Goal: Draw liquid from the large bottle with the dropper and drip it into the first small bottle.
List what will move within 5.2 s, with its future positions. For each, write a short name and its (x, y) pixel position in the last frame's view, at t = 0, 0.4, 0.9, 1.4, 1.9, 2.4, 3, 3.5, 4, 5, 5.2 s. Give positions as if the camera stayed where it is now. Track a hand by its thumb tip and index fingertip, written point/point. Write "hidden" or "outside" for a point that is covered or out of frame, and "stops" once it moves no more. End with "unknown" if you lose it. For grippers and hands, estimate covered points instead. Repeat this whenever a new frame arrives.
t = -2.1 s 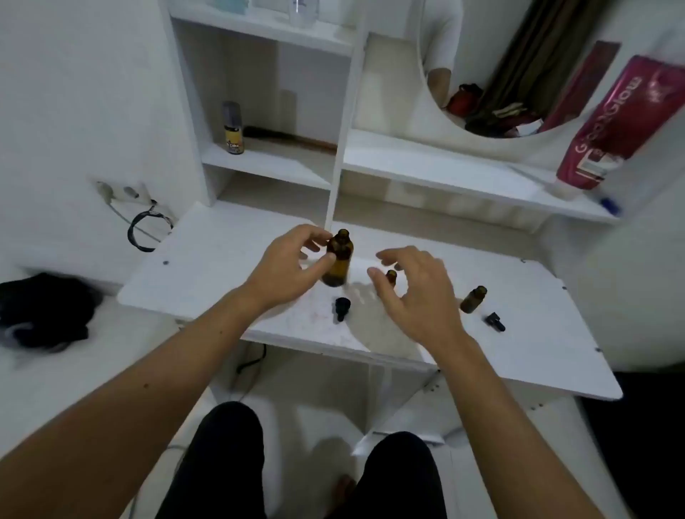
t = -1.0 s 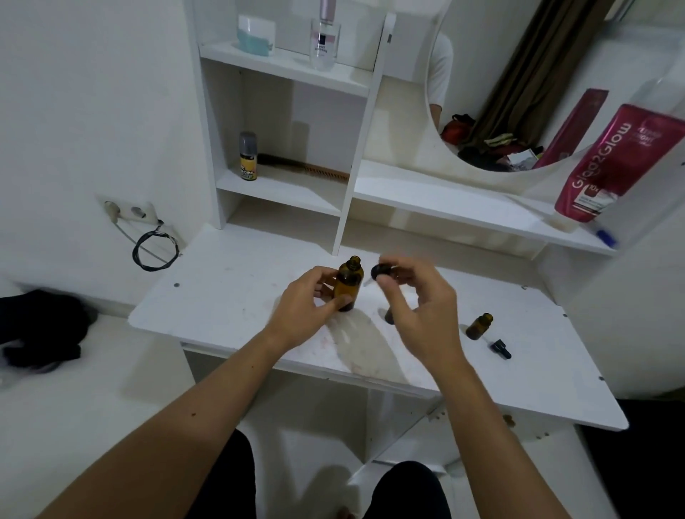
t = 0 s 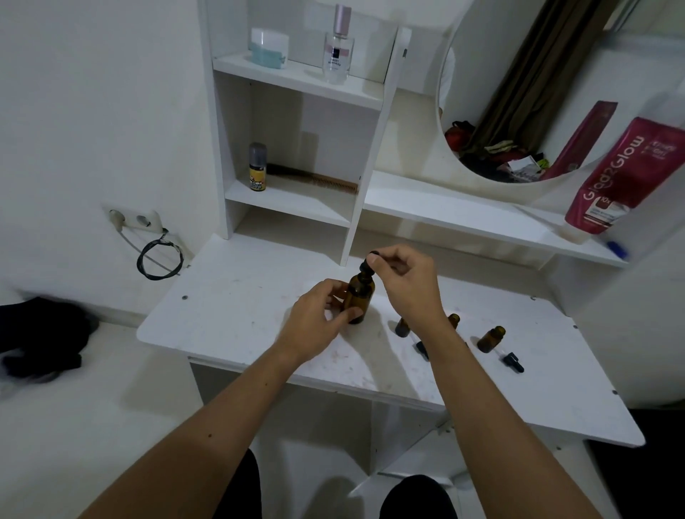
large glass dropper with black cap: (368, 266) (368, 268) (413, 226) (456, 277) (430, 295) (426, 297) (438, 288) (426, 242) (381, 251) (381, 251) (411, 237)
left hand: (358, 309)/(348, 290) (358, 309)/(347, 289) (354, 311)/(337, 295) (412, 338)/(397, 307) (410, 327)/(407, 311) (409, 327)/(406, 310) (406, 335)/(391, 306) (361, 317)/(339, 284) (361, 309)/(350, 287) (359, 310)/(345, 290) (359, 315)/(337, 289)
right hand: (374, 258)/(370, 257) (373, 259)/(370, 257) (426, 217)/(422, 209) (467, 271)/(464, 263) (438, 290)/(434, 287) (433, 291)/(428, 291) (447, 280)/(445, 275) (438, 237)/(437, 226) (389, 243)/(390, 234) (390, 245)/(388, 237) (422, 233)/(421, 223)

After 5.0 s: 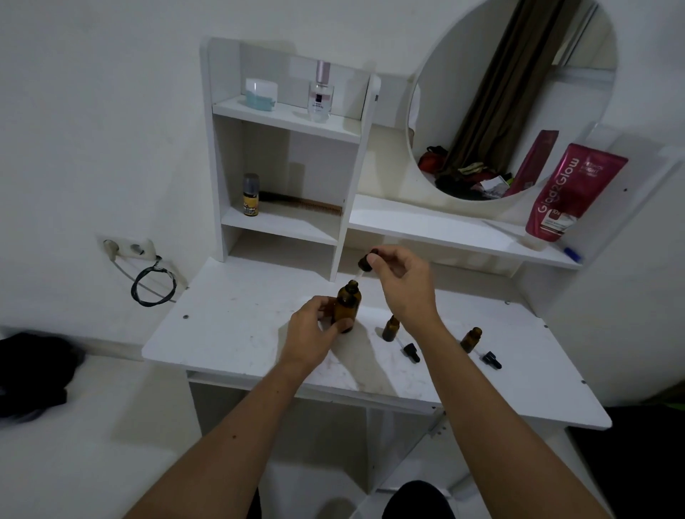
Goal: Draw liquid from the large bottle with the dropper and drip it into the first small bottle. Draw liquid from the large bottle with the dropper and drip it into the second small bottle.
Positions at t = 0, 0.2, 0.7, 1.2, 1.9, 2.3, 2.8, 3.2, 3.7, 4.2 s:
large glass dropper with black cap: (366, 263) (391, 249) (434, 284) (411, 297) (406, 304) (409, 299) (404, 274) (381, 249) (353, 284) (354, 278)
left hand: (350, 320)/(336, 302) (350, 324)/(328, 302) (396, 347)/(382, 324) (398, 333)/(392, 316) (396, 332)/(391, 318) (396, 334)/(387, 312) (352, 336)/(342, 321) (355, 324)/(338, 299) (349, 321)/(338, 300) (349, 322)/(337, 300)
right hand: (374, 258)/(372, 251) (401, 246)/(400, 237) (443, 280)/(443, 273) (417, 293)/(416, 288) (413, 297)/(408, 296) (416, 292)/(412, 287) (413, 268)/(411, 258) (390, 245)/(388, 236) (360, 277)/(358, 276) (362, 272)/(359, 268)

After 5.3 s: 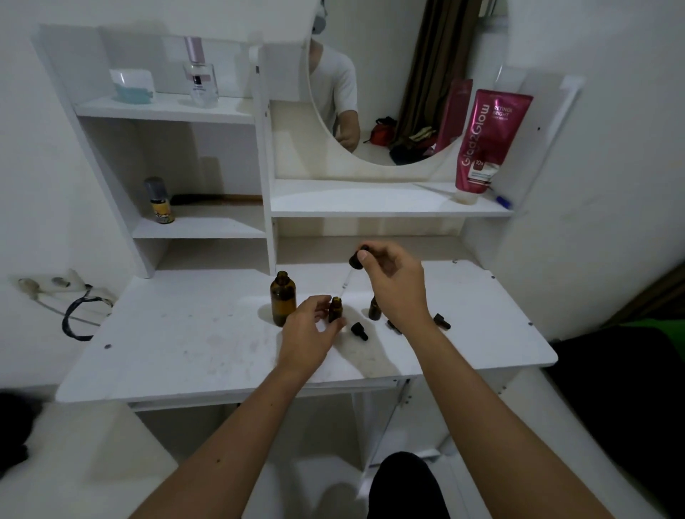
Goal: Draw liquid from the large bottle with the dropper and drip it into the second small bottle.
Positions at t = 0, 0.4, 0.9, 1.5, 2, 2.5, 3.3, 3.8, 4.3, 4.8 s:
large glass dropper with black cap: (356, 260) (344, 282) (343, 283) (345, 265) (312, 228) (295, 233) (282, 274) stops
left hand: (344, 319)/(330, 298) (339, 316)/(335, 303) (337, 316)/(333, 303) (335, 320)/(324, 302) (284, 315)/(269, 306) (293, 310)/(273, 291) (293, 310)/(275, 293) (292, 318)/(263, 299) (325, 331)/(308, 309) (339, 317)/(332, 301)
right hand: (365, 255)/(363, 249) (350, 275)/(347, 274) (348, 276)/(344, 275) (354, 258)/(352, 251) (321, 224)/(319, 214) (303, 228)/(300, 218) (283, 271)/(283, 260) (304, 272)/(305, 258) (364, 308)/(364, 299) (367, 332)/(371, 327)

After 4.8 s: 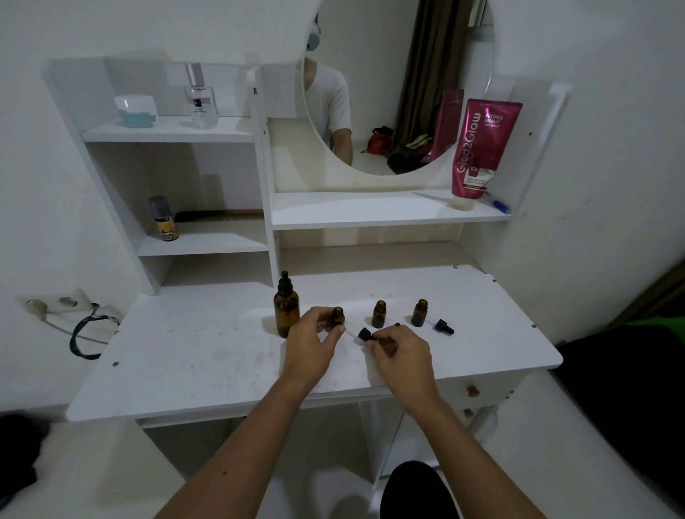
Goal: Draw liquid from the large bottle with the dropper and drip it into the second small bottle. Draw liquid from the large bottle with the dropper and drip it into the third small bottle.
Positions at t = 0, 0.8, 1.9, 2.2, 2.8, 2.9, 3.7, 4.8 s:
small dropper with black cap: (366, 335) (348, 301) (336, 312) (337, 313) (337, 312) (337, 312) (336, 313) hidden
left hand: (343, 326)/(335, 310) (340, 326)/(336, 312) (338, 327)/(337, 313) (337, 327)/(336, 313) (337, 326)/(335, 313) (336, 327)/(335, 314) (336, 326)/(335, 315) (297, 320)/(281, 301)
right hand: (371, 341)/(375, 335) (356, 298)/(346, 288) (336, 304)/(341, 296) (340, 307)/(338, 298) (342, 307)/(333, 296) (336, 308)/(337, 297) (335, 311)/(335, 301) (287, 276)/(287, 269)

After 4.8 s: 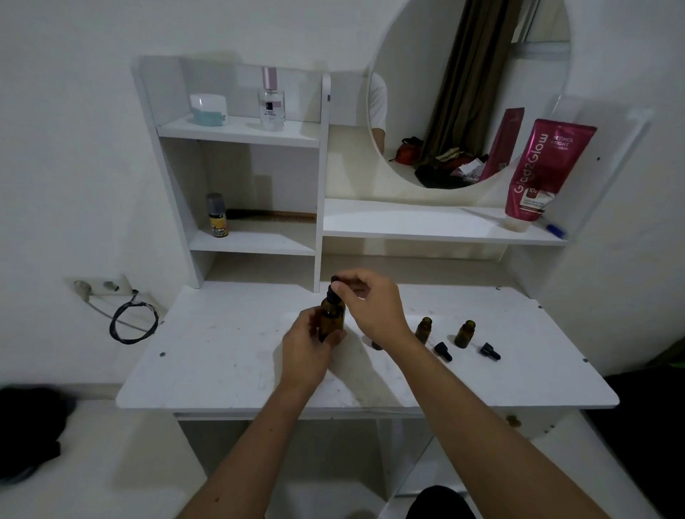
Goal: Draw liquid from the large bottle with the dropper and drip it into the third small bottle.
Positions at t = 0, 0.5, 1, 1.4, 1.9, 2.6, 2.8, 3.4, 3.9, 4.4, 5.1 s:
large glass dropper with black cap: (334, 292) (334, 293) (358, 250) (434, 271) (450, 285) (435, 303) (436, 304) (449, 282) (385, 258) (358, 258) (336, 290)
left hand: (341, 329)/(325, 308) (340, 330)/(326, 311) (345, 335)/(318, 315) (387, 355)/(367, 339) (429, 349)/(413, 323) (424, 333)/(421, 322) (423, 332)/(421, 322) (423, 344)/(409, 322) (343, 342)/(329, 331) (342, 328)/(317, 310) (340, 328)/(320, 312)
right hand: (338, 285)/(337, 277) (334, 282)/(334, 283) (367, 245)/(365, 233) (445, 265)/(442, 254) (462, 283)/(457, 274) (443, 298)/(438, 295) (445, 300)/(438, 299) (459, 277)/(460, 271) (396, 254)/(396, 244) (366, 255)/(365, 246) (343, 280)/(339, 280)

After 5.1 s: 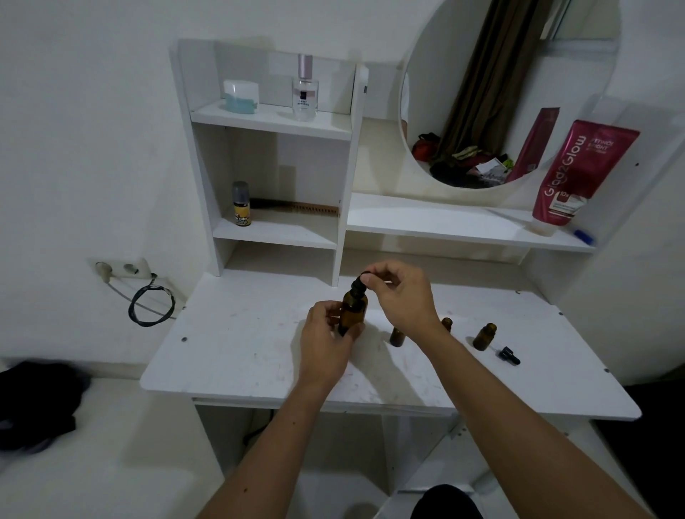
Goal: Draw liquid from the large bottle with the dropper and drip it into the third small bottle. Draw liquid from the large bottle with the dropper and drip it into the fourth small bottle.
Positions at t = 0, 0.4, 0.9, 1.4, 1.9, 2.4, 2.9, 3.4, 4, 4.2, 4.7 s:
large glass dropper with black cap: (359, 286) (373, 263) (477, 275) (491, 290) (466, 310) (463, 308) (482, 290) (446, 282) (389, 254) (389, 249) (388, 247)
left hand: (361, 324)/(340, 306) (360, 323)/(337, 304) (426, 355)/(406, 332) (455, 350)/(433, 316) (448, 336)/(449, 324) (446, 334)/(446, 323) (449, 341)/(439, 322) (401, 358)/(395, 338) (363, 329)/(339, 303) (358, 329)/(342, 307) (355, 330)/(343, 307)
right hand: (367, 276)/(363, 276) (382, 258)/(380, 250) (490, 271)/(489, 260) (503, 288)/(502, 281) (476, 306)/(473, 306) (472, 304)/(468, 302) (495, 287)/(489, 280) (457, 280)/(455, 268) (401, 251)/(398, 238) (401, 245)/(398, 233) (401, 243)/(396, 231)

